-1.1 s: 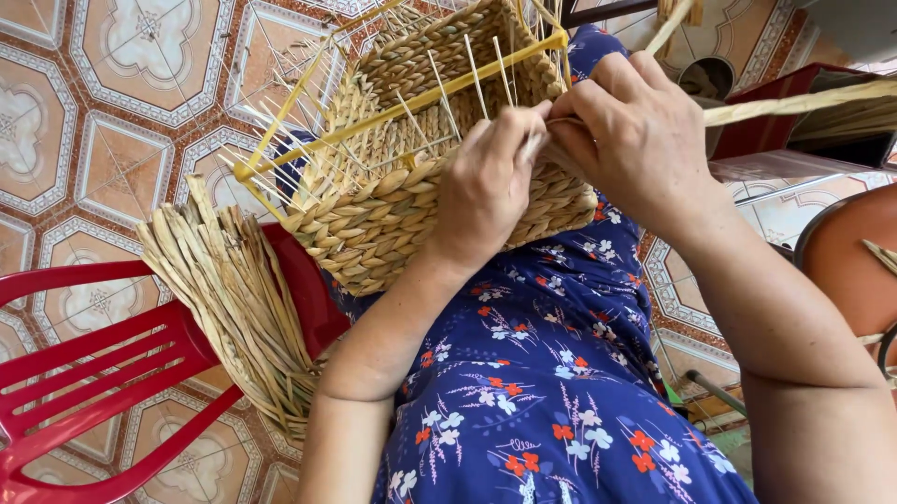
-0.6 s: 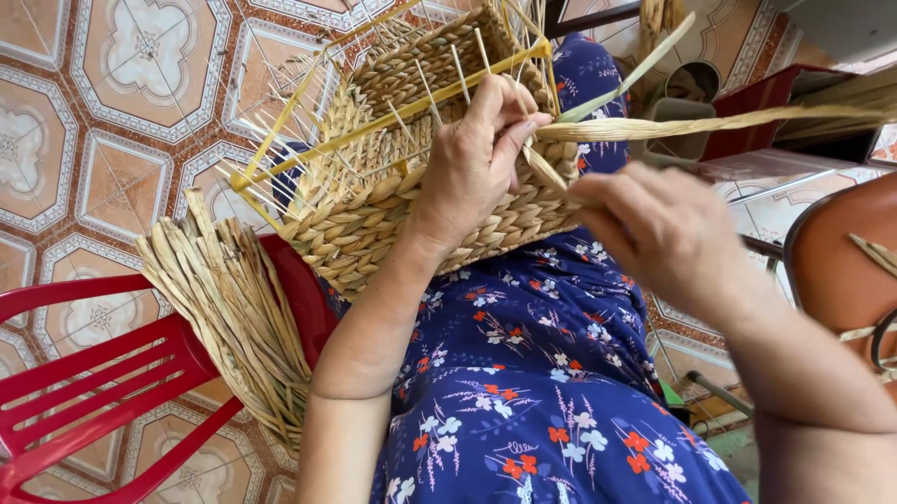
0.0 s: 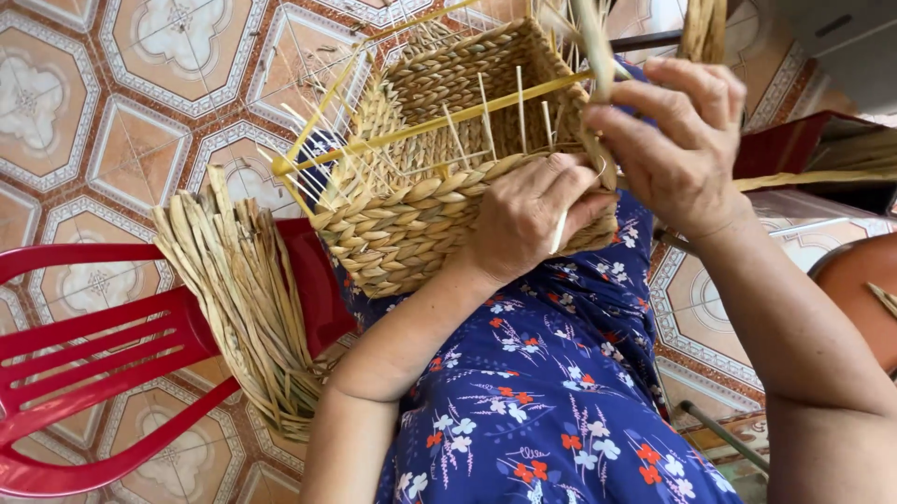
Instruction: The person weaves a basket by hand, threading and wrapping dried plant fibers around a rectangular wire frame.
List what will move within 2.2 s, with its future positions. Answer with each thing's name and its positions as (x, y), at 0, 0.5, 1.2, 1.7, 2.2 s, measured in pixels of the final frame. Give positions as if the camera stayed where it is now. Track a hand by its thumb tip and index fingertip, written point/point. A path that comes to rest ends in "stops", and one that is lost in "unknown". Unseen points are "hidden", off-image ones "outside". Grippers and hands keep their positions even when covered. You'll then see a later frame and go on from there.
woven basket on yellow wire frame: (435, 168) (448, 161) (455, 166) (461, 163) (445, 160)
long tan fiber strand: (778, 179) (661, 192) (648, 187) (666, 197) (692, 230)
pale greenish fiber strand: (594, 49) (607, 55) (643, 110) (674, 117) (738, 105)
left hand: (612, 193)/(592, 175) (601, 152)/(592, 111) (585, 137)/(588, 125) (567, 128)/(574, 101) (653, 160)/(643, 109)
right hand: (598, 130)/(597, 109) (619, 103)/(621, 91) (677, 94)/(688, 76) (772, 67)/(755, 72) unknown

